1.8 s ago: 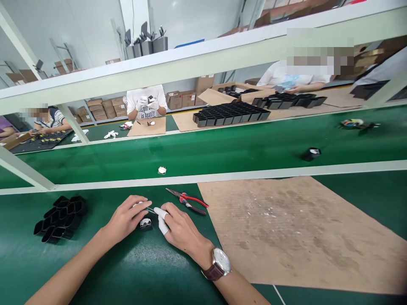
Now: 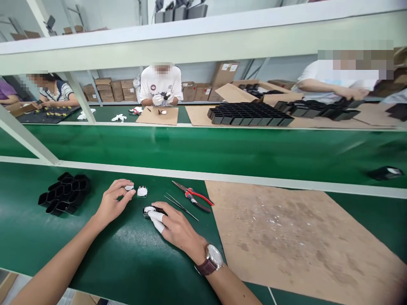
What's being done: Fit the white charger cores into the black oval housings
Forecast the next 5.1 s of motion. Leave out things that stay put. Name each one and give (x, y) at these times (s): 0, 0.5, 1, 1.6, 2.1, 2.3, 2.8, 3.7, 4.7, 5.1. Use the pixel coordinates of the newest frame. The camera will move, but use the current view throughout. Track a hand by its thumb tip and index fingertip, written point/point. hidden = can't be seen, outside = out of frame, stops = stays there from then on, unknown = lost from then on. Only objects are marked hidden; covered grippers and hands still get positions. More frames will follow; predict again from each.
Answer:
black oval housing with white core fitted: (149, 213) (144, 213) (144, 215) (143, 210) (138, 182) (121, 157) (185, 161) stops
white charger core: (142, 191) (142, 191) (142, 191) (142, 191) (142, 191) (142, 191) (142, 191) (154, 208) (152, 206) (145, 213)
black oval housing: hidden hidden hidden hidden hidden hidden hidden (139, 209) (142, 217) (139, 213)
left hand: (132, 191)/(130, 200) (147, 226)/(148, 203) (147, 225)/(148, 205) (149, 226)/(148, 200) (137, 186)/(137, 185) (124, 159)/(124, 160) (96, 174)/(92, 171) (143, 214)/(144, 207) (147, 228)/(149, 209) (146, 219)/(147, 203)
right hand: (156, 219)/(149, 214) (152, 212)/(148, 206) (151, 207)/(148, 212) (153, 213)/(149, 210) (161, 210)/(156, 200) (178, 207)/(167, 198) (165, 205)/(160, 197) (159, 213)/(154, 199) (159, 213)/(155, 199) (155, 220)/(147, 206)

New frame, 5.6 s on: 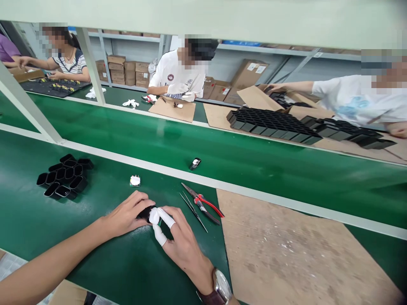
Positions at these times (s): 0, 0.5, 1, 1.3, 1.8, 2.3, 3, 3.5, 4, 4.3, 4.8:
black oval housing: (146, 213) (148, 217) (147, 218) (144, 217) (143, 214) (149, 217) (154, 214) (152, 216) (160, 224) (164, 223) (164, 224)
metal tweezers: (194, 212) (194, 212) (194, 212) (194, 212) (194, 212) (194, 212) (183, 204) (193, 214) stops
left hand: (150, 219)/(156, 204) (153, 224)/(160, 208) (151, 222)/(158, 210) (153, 224)/(153, 213) (151, 222)/(154, 214) (149, 222)/(153, 212) (147, 221)/(155, 216) (150, 218)/(150, 220) (154, 209)/(154, 217) (155, 211)/(156, 216) (156, 214)/(155, 216)
right hand: (161, 224)/(156, 212) (156, 228)/(156, 217) (162, 222)/(159, 208) (156, 222)/(151, 209) (156, 223)/(151, 213) (165, 217)/(163, 203) (194, 216)/(184, 211) (156, 226)/(156, 203) (152, 226)/(158, 203) (154, 227)/(160, 202) (166, 215)/(157, 207)

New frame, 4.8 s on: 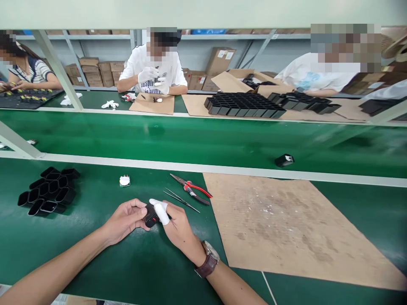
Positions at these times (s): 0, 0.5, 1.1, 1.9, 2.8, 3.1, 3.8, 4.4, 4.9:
white charger core: hidden hidden hidden (137, 185) (190, 150) stops
white charger core: (125, 180) (125, 180) (125, 180) (125, 180) (125, 180) (125, 180) (132, 193) (137, 197) (136, 196)
black oval housing: (151, 216) (154, 211) (156, 214) (139, 189) (190, 153) stops
white charger core: (31, 142) (31, 142) (31, 142) (31, 142) (77, 149) (82, 150) hidden hidden (115, 174)
white charger core: hidden hidden hidden (21, 147) (21, 147) (21, 147) (21, 147) (113, 171) (119, 182)
metal tweezers: (182, 201) (182, 201) (182, 201) (182, 201) (182, 201) (182, 201) (182, 201) (173, 192) (183, 199)
left hand: (147, 208)/(147, 211) (147, 205)/(149, 209) (149, 206)/(150, 212) (131, 187)/(130, 187) (88, 150)/(86, 143) (88, 153)/(86, 149) (90, 154)/(86, 148) (120, 175)/(122, 170) (73, 194)/(64, 193)
right hand: (156, 208)/(147, 202) (150, 215)/(149, 200) (161, 208)/(157, 220) (158, 205)/(151, 192) (155, 220)/(140, 211) (150, 200)/(144, 192) (135, 195)/(128, 187) (192, 204)/(177, 197) (138, 208)/(134, 198)

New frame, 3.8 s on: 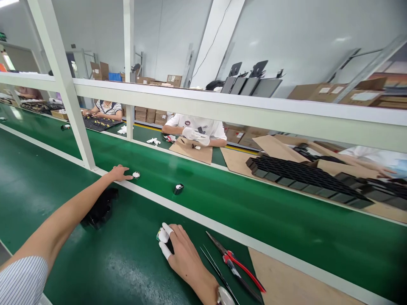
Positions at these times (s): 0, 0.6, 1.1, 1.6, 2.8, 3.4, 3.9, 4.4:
white charger core: (163, 235) (166, 242) (165, 240) (174, 253) (184, 255) (179, 265) (178, 268) (175, 268)
black oval housing: hidden hidden hidden (105, 210) (164, 256) (167, 261) stops
white charger core: (135, 175) (159, 206) (155, 217) stops
metal tweezers: (219, 274) (212, 257) (227, 274) stops
left hand: (131, 177)/(129, 170) (156, 209)/(157, 205) (119, 213)/(110, 208) (106, 219)/(104, 218) (168, 274)/(174, 235) (171, 275)/(180, 250) (169, 269)/(181, 250) (171, 274)/(181, 255)
right hand: (166, 239)/(161, 227) (236, 287)/(215, 266) (170, 258)/(167, 243) (190, 279)/(176, 258) (193, 266)/(190, 249) (189, 281)/(188, 263) (188, 283)/(185, 270) (184, 282)/(182, 277)

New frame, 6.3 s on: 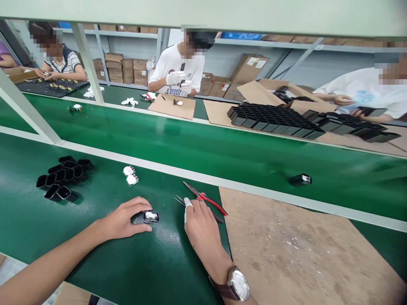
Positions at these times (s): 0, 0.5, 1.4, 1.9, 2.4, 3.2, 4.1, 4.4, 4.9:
white charger core: (151, 216) (151, 215) (150, 216) (151, 217) (155, 216) hidden (173, 158) stops
black oval housing: (149, 219) (148, 217) (143, 219) (145, 219) (153, 218) (160, 207) (173, 161) stops
black oval housing: hidden hidden hidden hidden hidden hidden hidden (64, 197) (92, 196)
white charger core: (129, 171) (129, 171) (129, 171) (129, 171) (129, 171) (129, 171) (129, 171) (129, 171) (159, 206)
white charger core: (132, 180) (132, 180) (132, 180) (132, 180) (132, 180) (132, 180) (132, 180) (132, 180) (146, 214)
metal tweezers: (181, 202) (162, 214) (156, 217) (161, 215) (174, 203) (190, 209) stops
left hand: (149, 227)/(153, 212) (150, 225)/(153, 212) (151, 225)/(155, 216) (151, 226)/(155, 217) (149, 227)/(155, 217) (144, 195)/(141, 200) (95, 174)/(93, 166) (66, 199)/(66, 193) (87, 204)/(88, 202)
right hand: (192, 211)/(182, 206) (177, 222)/(170, 227) (173, 226)/(167, 236) (173, 222)/(164, 224) (187, 212)/(177, 206) (178, 214)/(168, 205) (173, 211)/(163, 203) (138, 196)/(133, 188) (162, 212)/(157, 205)

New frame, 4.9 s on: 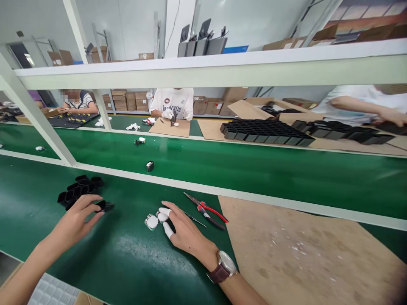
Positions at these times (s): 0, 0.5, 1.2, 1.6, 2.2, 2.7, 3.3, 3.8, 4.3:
black oval housing: (105, 206) (145, 202) (140, 211) (140, 210) (141, 210) (149, 216) (149, 220) (151, 221) (150, 223)
white charger core: (163, 216) (166, 219) (166, 204) (165, 197) stops
white charger core: (151, 222) (152, 226) (152, 226) (152, 226) (153, 225) (160, 218) (157, 220) stops
left hand: (101, 212)/(102, 212) (147, 203)/(150, 199) (146, 216)/(149, 202) (147, 216)/(149, 202) (146, 221)/(149, 199) (152, 224)/(155, 199) (152, 226)/(157, 202) (153, 227)/(159, 204) (153, 228)/(160, 208)
right hand: (165, 221)/(160, 214) (168, 229)/(160, 217) (161, 233)/(155, 212) (162, 219)/(151, 205) (161, 231)/(153, 216) (168, 227)/(162, 213) (164, 228)/(157, 218) (162, 227)/(156, 220) (163, 231)/(160, 229)

